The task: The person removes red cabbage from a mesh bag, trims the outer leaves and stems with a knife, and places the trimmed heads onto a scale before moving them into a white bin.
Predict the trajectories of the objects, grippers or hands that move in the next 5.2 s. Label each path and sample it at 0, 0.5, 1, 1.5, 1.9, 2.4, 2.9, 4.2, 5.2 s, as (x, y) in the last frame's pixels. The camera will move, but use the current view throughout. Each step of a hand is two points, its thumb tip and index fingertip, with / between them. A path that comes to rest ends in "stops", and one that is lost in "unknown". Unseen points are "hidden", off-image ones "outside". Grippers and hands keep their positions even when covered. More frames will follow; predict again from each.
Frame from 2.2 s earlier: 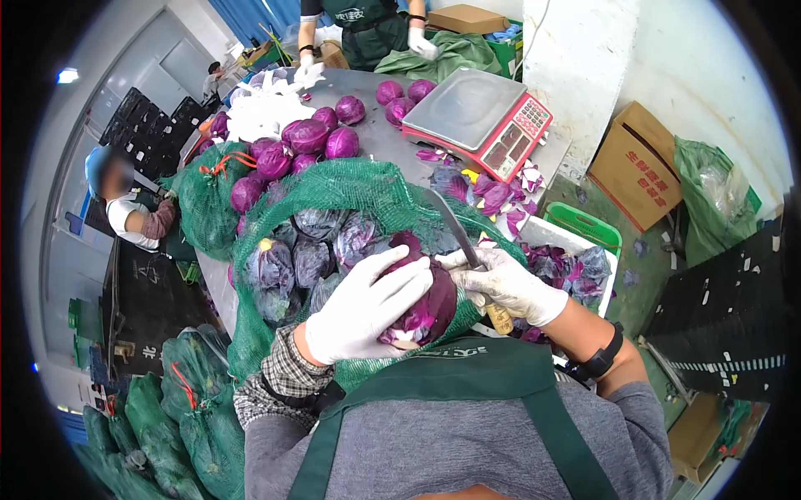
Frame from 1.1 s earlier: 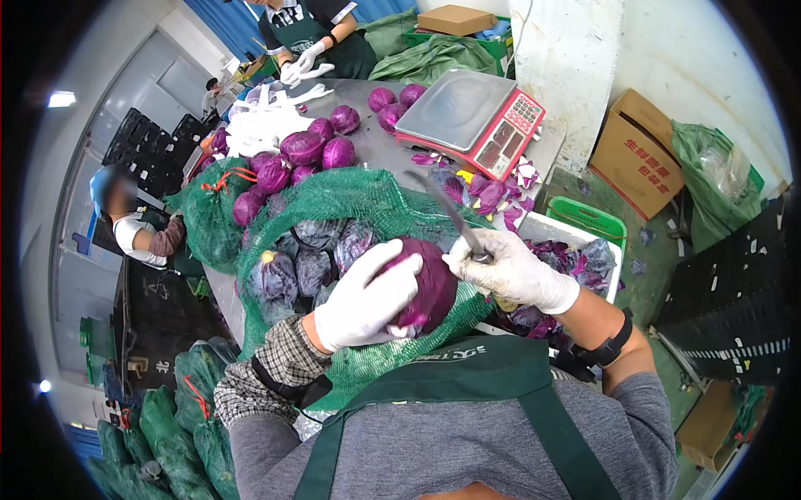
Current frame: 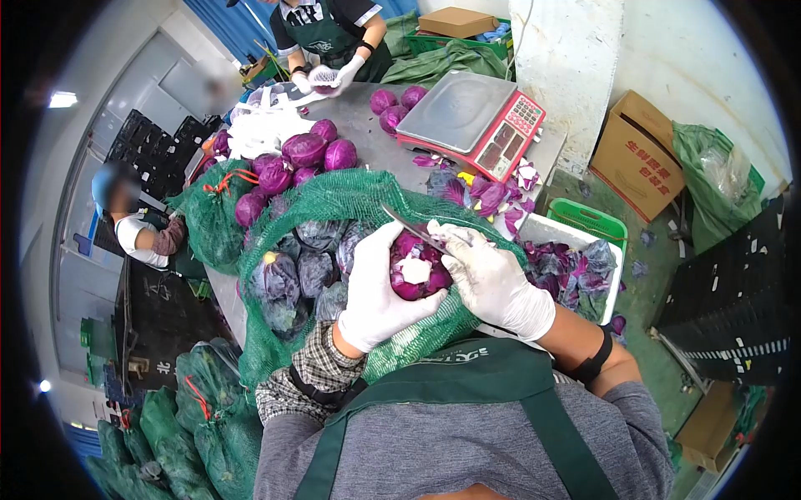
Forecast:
curved knife with wooden handle: (433, 242) (539, 183) (560, 277) (518, 227) (458, 211) (551, 233) (491, 222) (585, 303) (593, 297)
trimmed red cabbage: (417, 265) (428, 259) (440, 105) (454, 100) (454, 100) (454, 100) (434, 89) (443, 188) (454, 194)
pile of cabbage leaf scraps: (468, 192) (468, 192) (468, 192) (468, 192) (482, 200) (534, 232) hidden hidden hidden
left hand: (435, 295)/(403, 225) (407, 290)/(406, 212) (452, 122)/(436, 81) (423, 70)/(406, 19) (436, 85)/(439, 35) (439, 109)/(448, 64) (442, 102)/(425, 73) (458, 194)/(435, 168) (467, 199)/(451, 160)
right hand: (444, 264)/(435, 220) (540, 180)/(530, 195) (563, 287)/(561, 279) (526, 236)/(523, 217) (460, 219)/(458, 207) (545, 244)/(543, 239) (485, 232)/(480, 226) (578, 305)/(573, 312) (587, 297)/(585, 299)

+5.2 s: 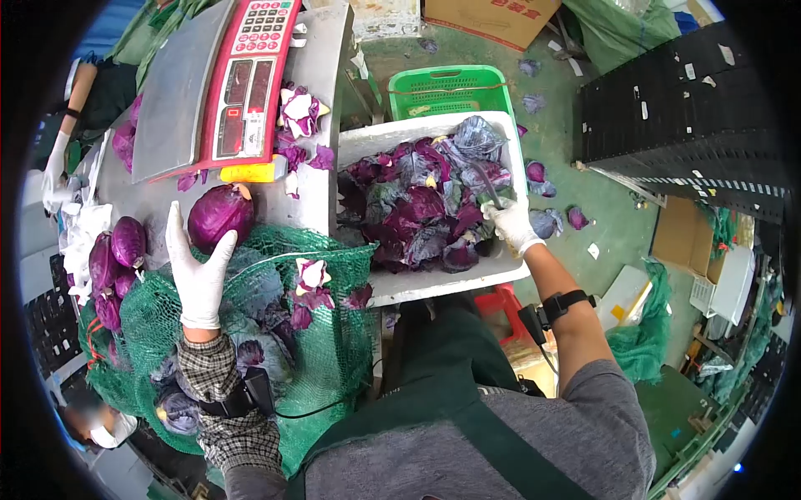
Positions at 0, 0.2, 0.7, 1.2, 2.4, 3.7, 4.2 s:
curved knife with wooden handle: (494, 200) (467, 201) (425, 222) (388, 218) (410, 210) (353, 260) (288, 260)
loose purple cabbage leaf: hidden hidden hidden hidden (425, 203) (311, 306) (275, 315)
left hand: (228, 233)/(175, 202) (222, 248)/(173, 219) (222, 257)/(176, 225) (226, 286)/(179, 258) (217, 278)/(179, 253) (256, 304)/(277, 278) (251, 302)/(258, 280)
right hand: (485, 205)/(484, 206) (463, 206)/(467, 193) (435, 239)/(433, 219) (388, 225)/(394, 226) (412, 224)/(413, 222) (326, 292)/(333, 272) (275, 294)/(273, 274)

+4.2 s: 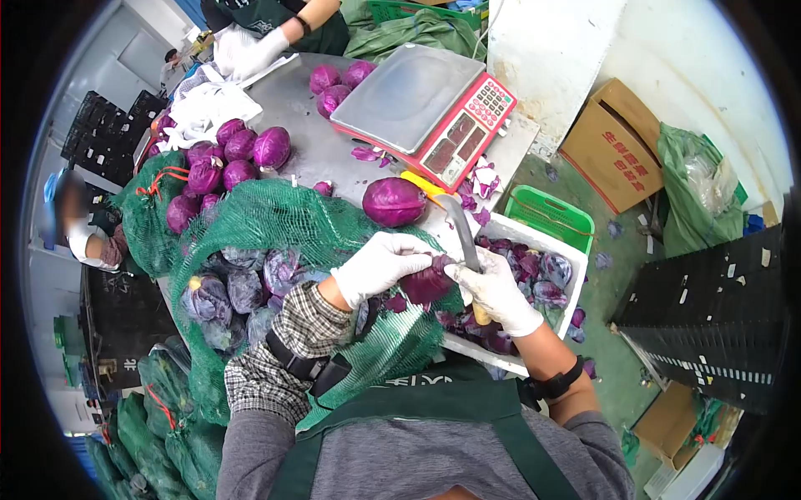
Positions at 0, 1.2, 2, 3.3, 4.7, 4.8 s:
curved knife with wooden handle: (471, 256) (486, 243) (508, 249) (522, 267) (326, 306) (322, 316)
trimmed red cabbage: (394, 201) (404, 189) (407, 103) (407, 108) stops
loose purple cabbage leaf: (428, 281) (407, 189) (409, 104) (410, 109) hidden hidden
left hand: (426, 263)/(434, 255) (403, 219)/(398, 158) (413, 132)/(382, 64) (408, 105)/(409, 80) (318, 373)/(289, 348) (312, 378)/(287, 351)
right hand: (449, 268)/(449, 258) (475, 251)/(470, 248) (497, 258)/(491, 255) (512, 276)/(505, 273) (329, 331)/(325, 317) (327, 339)/(324, 326)

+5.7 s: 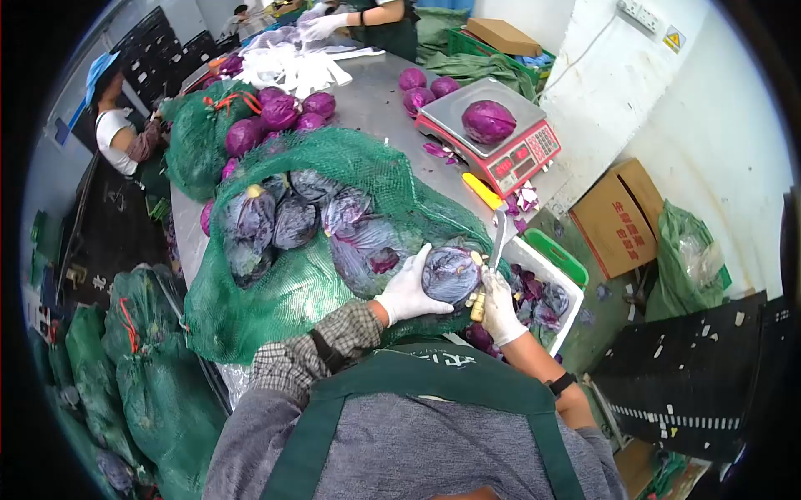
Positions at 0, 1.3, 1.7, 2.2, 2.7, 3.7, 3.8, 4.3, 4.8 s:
curved knife with wooden handle: (496, 256) hidden (455, 265) (463, 270) (438, 261) (444, 266) (445, 271) (435, 259) (429, 267)
red cabbage with dusky outer leaves: (449, 275) (455, 260) (422, 282) (429, 293) (429, 289) (422, 300) (423, 297) (424, 287) (393, 305)
left hand: (447, 310)/(425, 243) (449, 292)/(437, 229) (416, 307)/(394, 249) (436, 318)/(422, 256) (444, 313)/(422, 257) (427, 325)/(416, 263) (428, 324)/(415, 262) (433, 308)/(413, 255) (402, 318)/(372, 275)
right hand: (486, 266)/(478, 266) (476, 269)/(476, 269) (447, 283)/(448, 266) (460, 290)/(458, 279) (446, 277)/(445, 271) (443, 281)/(433, 272) (446, 287)/(438, 277) (445, 274)/(443, 260) (434, 279)/(432, 281)

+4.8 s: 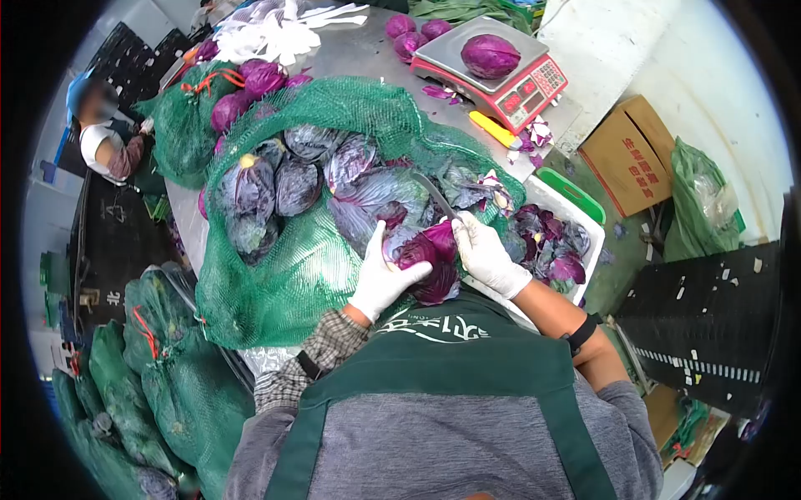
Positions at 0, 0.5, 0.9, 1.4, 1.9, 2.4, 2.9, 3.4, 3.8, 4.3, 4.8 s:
curved knife with wooden handle: (448, 211) (423, 237) (521, 218) (503, 215) (464, 218) (460, 220) (448, 218) (449, 209) (450, 202) (452, 230) (442, 238)
red cabbage with dusky outer leaves: (414, 257) (434, 260) (409, 267) (403, 268) (410, 238) (426, 238) (435, 234) (444, 231) (445, 229) (424, 252) (419, 239)
left hand: (426, 270)/(387, 229) (450, 279)/(423, 224) (415, 294)/(391, 237) (407, 294)/(383, 239) (369, 227)/(413, 233) (442, 267)/(392, 209) (456, 260)/(414, 204) (462, 249)/(426, 207) (462, 255)/(427, 204) (427, 282)/(402, 217) (425, 266)/(403, 207)
right hand: (456, 224)/(453, 227) (437, 256)/(433, 228) (521, 231)/(522, 226) (492, 233)/(490, 228) (446, 238)/(444, 204) (445, 229)/(442, 218) (458, 242)/(456, 214) (465, 231)/(460, 207) (464, 204)/(465, 210) (463, 250)/(461, 226) (449, 254)/(450, 248)

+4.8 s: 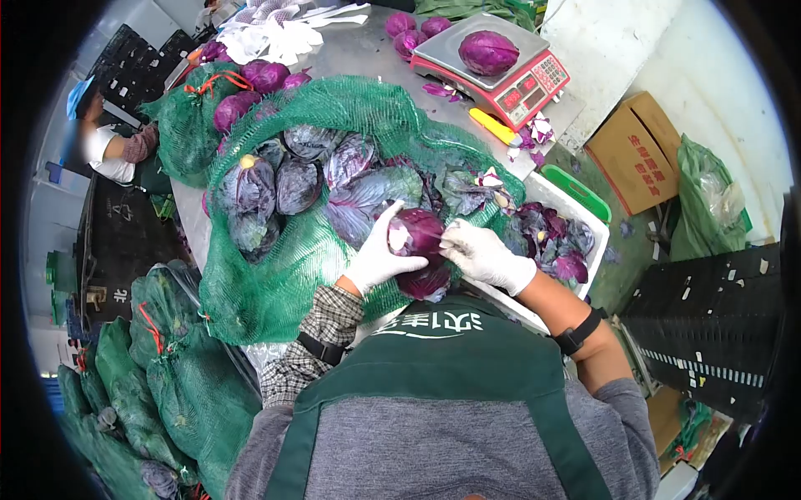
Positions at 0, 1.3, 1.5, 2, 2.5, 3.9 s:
curved knife with wooden handle: (438, 236) (527, 195) (535, 195) (462, 212) (448, 218) (445, 216)
red cabbage with dusky outer leaves: (416, 237) (417, 216) (448, 199) (419, 230) (433, 225) (426, 236)
left hand: (421, 265)/(400, 205) (413, 235)/(425, 196) (389, 240)/(417, 185) (431, 243)/(396, 203) (457, 245)/(416, 192) (435, 264)/(404, 208)
right hand: (445, 252)/(446, 246) (506, 215)/(510, 175) (495, 221)/(488, 163) (455, 219)/(447, 214) (458, 230)/(459, 207) (451, 225)/(449, 203)

